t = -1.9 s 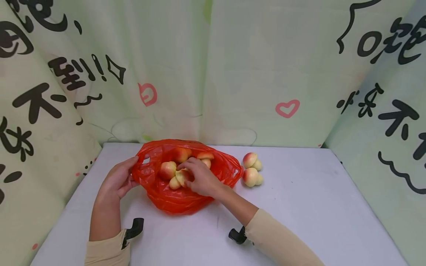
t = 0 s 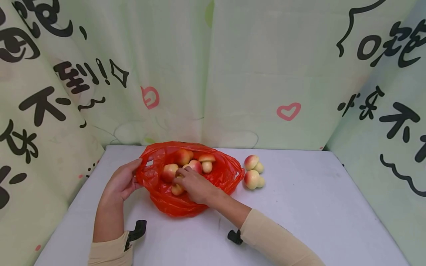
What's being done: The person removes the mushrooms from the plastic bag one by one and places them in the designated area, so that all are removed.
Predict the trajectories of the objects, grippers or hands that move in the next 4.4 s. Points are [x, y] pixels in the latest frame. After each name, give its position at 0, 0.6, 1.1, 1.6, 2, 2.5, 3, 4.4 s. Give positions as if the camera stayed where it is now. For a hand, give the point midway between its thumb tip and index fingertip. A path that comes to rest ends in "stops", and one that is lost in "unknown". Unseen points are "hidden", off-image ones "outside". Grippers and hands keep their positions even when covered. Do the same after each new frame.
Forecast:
red-capped toy mushroom: [178, 188] [180, 186] [186, 182] [192, 178] [201, 174] [225, 163] [248, 160] [274, 172]
right hand: [183, 186] [187, 184] [193, 182] [200, 179] [208, 174] [229, 165] [249, 163] [277, 173]

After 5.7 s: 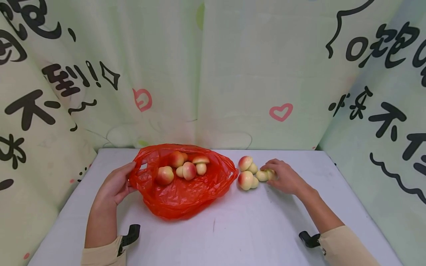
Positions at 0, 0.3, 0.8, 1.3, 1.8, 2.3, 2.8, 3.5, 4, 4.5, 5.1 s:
right hand: [269, 176] [268, 175] [266, 174] [263, 171] [250, 164] [229, 163] [208, 167] [192, 170] [186, 172] stops

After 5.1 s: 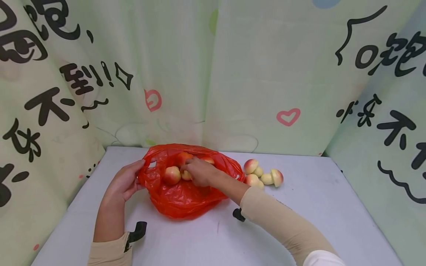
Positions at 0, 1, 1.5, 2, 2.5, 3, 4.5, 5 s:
red-capped toy mushroom: [188, 174] [190, 178] [196, 179] [204, 179] [212, 177] [224, 175] [262, 161] [274, 157]
right hand: [192, 175] [195, 178] [200, 180] [210, 180] [218, 178] [229, 177] [265, 164] [277, 159]

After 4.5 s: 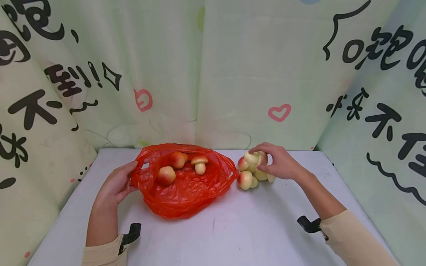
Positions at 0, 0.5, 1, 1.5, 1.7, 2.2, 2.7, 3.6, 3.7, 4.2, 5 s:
red-capped toy mushroom: [255, 158] [267, 153] [267, 151] [260, 155] [259, 157] stops
right hand: [258, 160] [270, 156] [270, 152] [262, 155] [261, 156] [260, 157] [260, 156] [253, 148] [251, 147] [241, 147] [228, 150]

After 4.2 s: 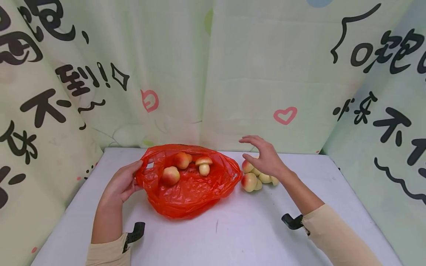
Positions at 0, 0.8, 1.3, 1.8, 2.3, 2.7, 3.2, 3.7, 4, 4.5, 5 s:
right hand: [246, 149] [233, 152] [219, 158] [209, 166] [209, 166] [207, 165] [206, 165] [205, 166] [204, 165] [205, 167] [206, 169]

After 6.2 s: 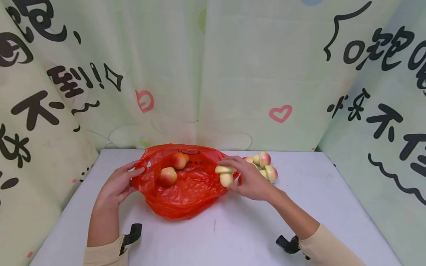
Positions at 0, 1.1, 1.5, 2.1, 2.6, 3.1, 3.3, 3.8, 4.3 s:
red-capped toy mushroom: [226, 175] [242, 194] [244, 199] stops
right hand: [228, 174] [245, 193] [246, 198] [246, 201] [246, 201] [247, 201] [247, 201] [247, 201] [251, 200]

